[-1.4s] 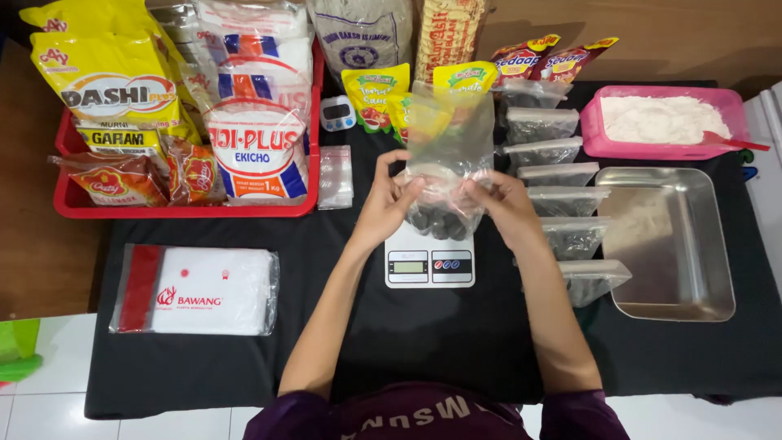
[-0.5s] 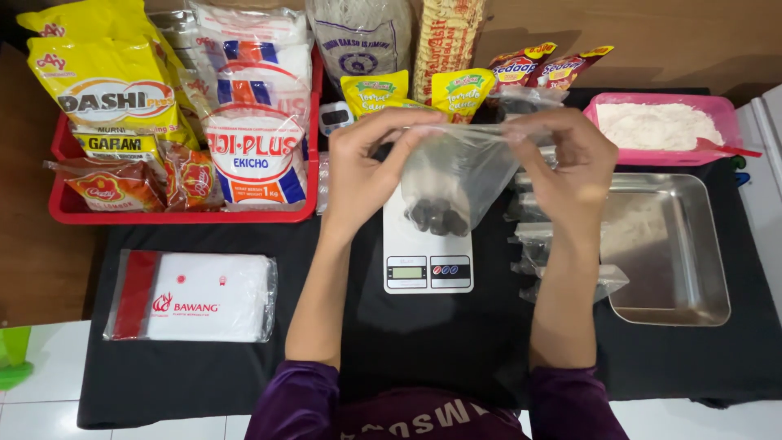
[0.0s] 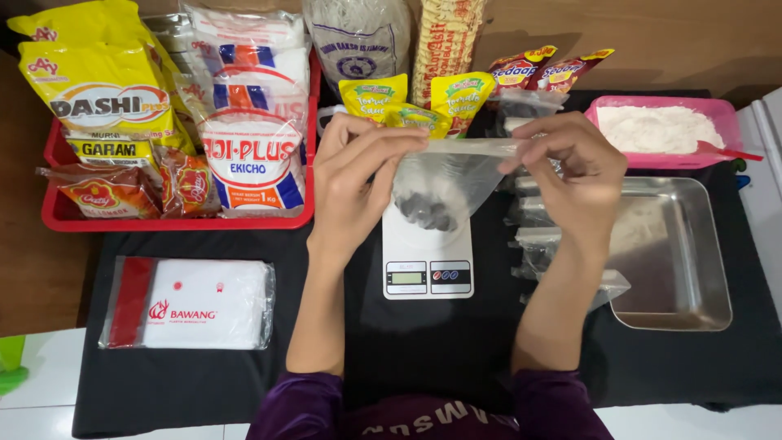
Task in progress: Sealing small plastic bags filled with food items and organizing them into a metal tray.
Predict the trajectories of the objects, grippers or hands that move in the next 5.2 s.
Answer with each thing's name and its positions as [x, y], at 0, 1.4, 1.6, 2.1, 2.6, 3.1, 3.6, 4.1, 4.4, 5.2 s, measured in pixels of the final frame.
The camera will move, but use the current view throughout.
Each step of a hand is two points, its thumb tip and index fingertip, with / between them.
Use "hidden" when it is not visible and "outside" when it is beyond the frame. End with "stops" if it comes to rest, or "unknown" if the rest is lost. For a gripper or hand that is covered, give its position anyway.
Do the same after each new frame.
left hand: [406, 137]/[431, 140] [408, 136]/[413, 132] [418, 144]/[424, 143] [416, 150]/[417, 146] [415, 151]/[416, 148] [413, 150]/[413, 145] [414, 151]/[416, 143] [412, 150]/[427, 148] [412, 154]/[425, 159] [421, 155]/[430, 150]
right hand: [524, 141]/[526, 159] [510, 143]/[512, 138] [469, 149]/[488, 115] [480, 149]/[495, 141] [644, 283]/[639, 292] [470, 229]/[481, 239] [462, 169]/[477, 144] [487, 139]/[484, 149] [495, 138]/[488, 166] [460, 147]/[458, 149]

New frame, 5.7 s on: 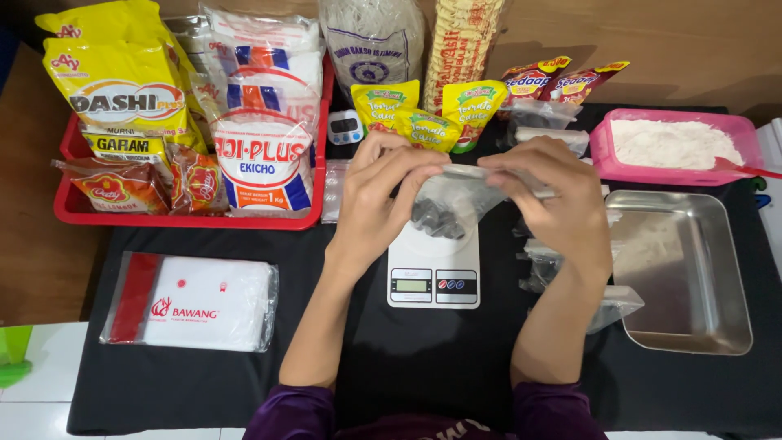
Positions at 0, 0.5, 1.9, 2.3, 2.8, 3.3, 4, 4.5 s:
left hand: [437, 164]/[446, 160] [447, 178]/[454, 170] [444, 172]/[452, 164] [440, 164]/[448, 169] [420, 165]/[439, 175] [443, 174]/[453, 166] [437, 170]/[433, 178] [438, 172]/[445, 168]
right hand: [493, 169]/[487, 166] [507, 159]/[505, 168] [468, 166]/[467, 168] [510, 169]/[511, 172] [516, 177]/[510, 186] [466, 180]/[469, 164] [512, 181]/[511, 186] [489, 192]/[497, 178]

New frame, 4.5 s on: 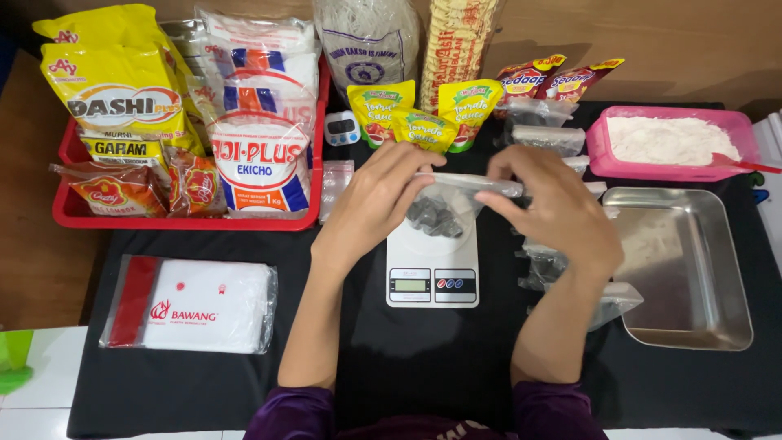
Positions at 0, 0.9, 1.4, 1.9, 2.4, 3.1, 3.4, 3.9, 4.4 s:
left hand: [432, 173]/[440, 169] [425, 178]/[420, 179] [415, 184]/[424, 187] [425, 196]/[430, 194] [435, 199]/[428, 194] [413, 195]/[414, 196] [413, 204]/[413, 201] [423, 204]/[428, 192] [417, 192]/[433, 178]
right hand: [484, 192]/[492, 178] [501, 181]/[508, 182] [506, 177]/[499, 175] [487, 204]/[502, 184] [461, 189]/[465, 190] [501, 193]/[503, 192] [502, 200]/[503, 196] [447, 202]/[458, 200] [485, 193]/[488, 191]

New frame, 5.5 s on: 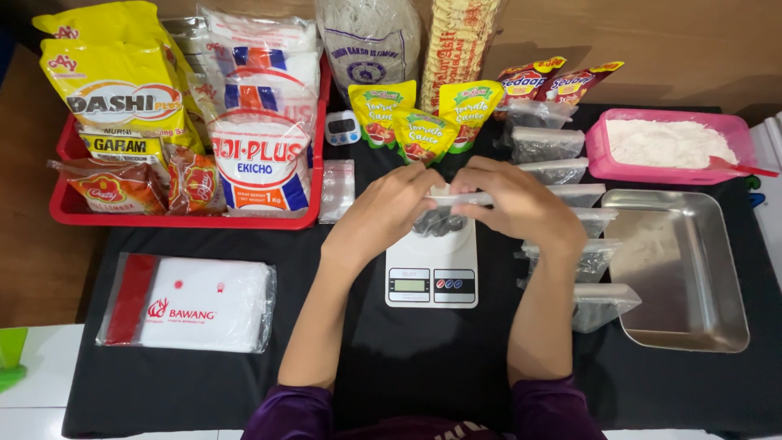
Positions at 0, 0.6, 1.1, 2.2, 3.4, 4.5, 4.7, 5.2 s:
left hand: [431, 204]/[434, 188] [424, 203]/[419, 192] [410, 206]/[415, 198] [419, 210]/[412, 208] [404, 205]/[417, 196] [410, 196]/[406, 194] [403, 203]/[403, 200] [402, 213]/[406, 207]
right hand: [459, 208]/[461, 200] [486, 195]/[492, 193] [494, 201]/[478, 188] [470, 212]/[465, 189] [478, 194]/[467, 203] [483, 192]/[474, 187] [490, 194]/[473, 182] [481, 210]/[483, 215]

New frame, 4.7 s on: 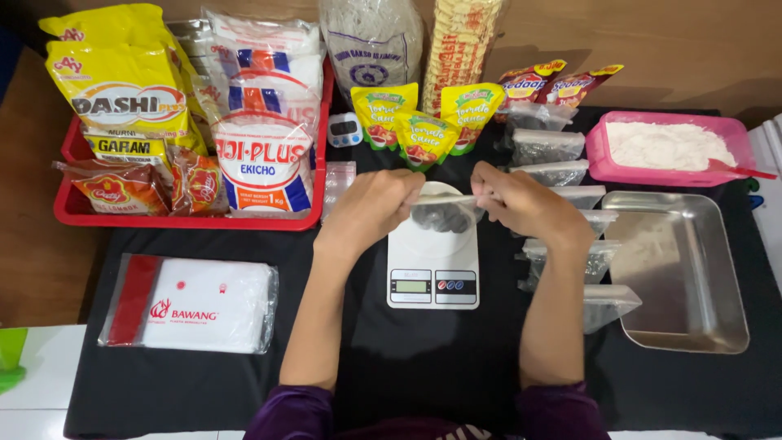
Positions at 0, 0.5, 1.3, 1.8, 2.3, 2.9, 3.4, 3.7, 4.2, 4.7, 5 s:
left hand: [403, 203]/[403, 200] [402, 214]/[406, 207] [412, 203]/[405, 200] [417, 197]/[410, 209] [410, 194]/[406, 200] [419, 216]/[409, 209] [416, 207]/[418, 203] [413, 201]/[415, 202] [417, 188]/[417, 188] [450, 207]/[447, 199] [452, 190]/[448, 201]
right hand: [489, 195]/[472, 182] [480, 210]/[483, 216] [428, 192]/[442, 203] [475, 198]/[484, 208] [471, 215]/[476, 208] [476, 209]/[478, 203] [480, 207]/[479, 204] [474, 208]/[475, 206] [478, 212]/[479, 208] [481, 214]/[480, 212] [478, 224]/[478, 220]

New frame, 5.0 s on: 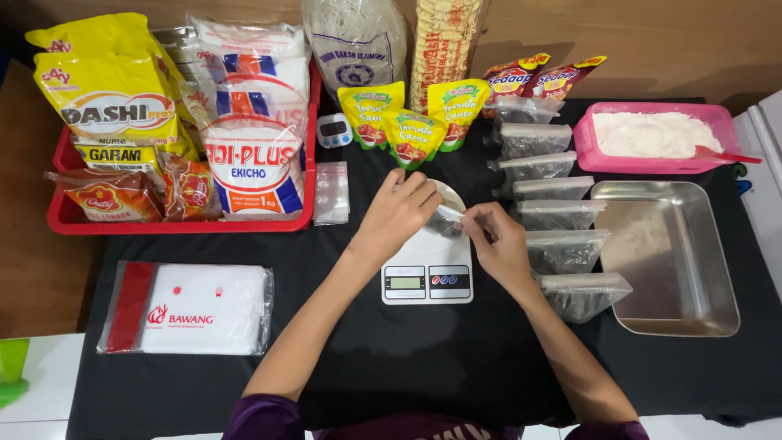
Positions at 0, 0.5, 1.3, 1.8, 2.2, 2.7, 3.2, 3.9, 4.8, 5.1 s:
clear plastic bag of dark round food pieces: [445, 219] [447, 218] [467, 249] [489, 246] [488, 252] [482, 258] [529, 218] [693, 203] [691, 219] [689, 219]
left hand: [438, 190]/[434, 201] [450, 212]/[447, 219] [452, 258]/[466, 238] [468, 241]/[467, 230] [470, 234]/[468, 236] [473, 225]/[469, 235] [439, 230]/[430, 205] [385, 241]/[374, 219] stops
right hand: [466, 222]/[466, 218] [469, 229]/[469, 222] [494, 230]/[491, 231] [508, 229]/[509, 232] [510, 246]/[513, 242] [489, 242]/[490, 246] [567, 216]/[568, 201] [731, 195]/[729, 193] [728, 206]/[732, 206] [725, 209]/[731, 205]

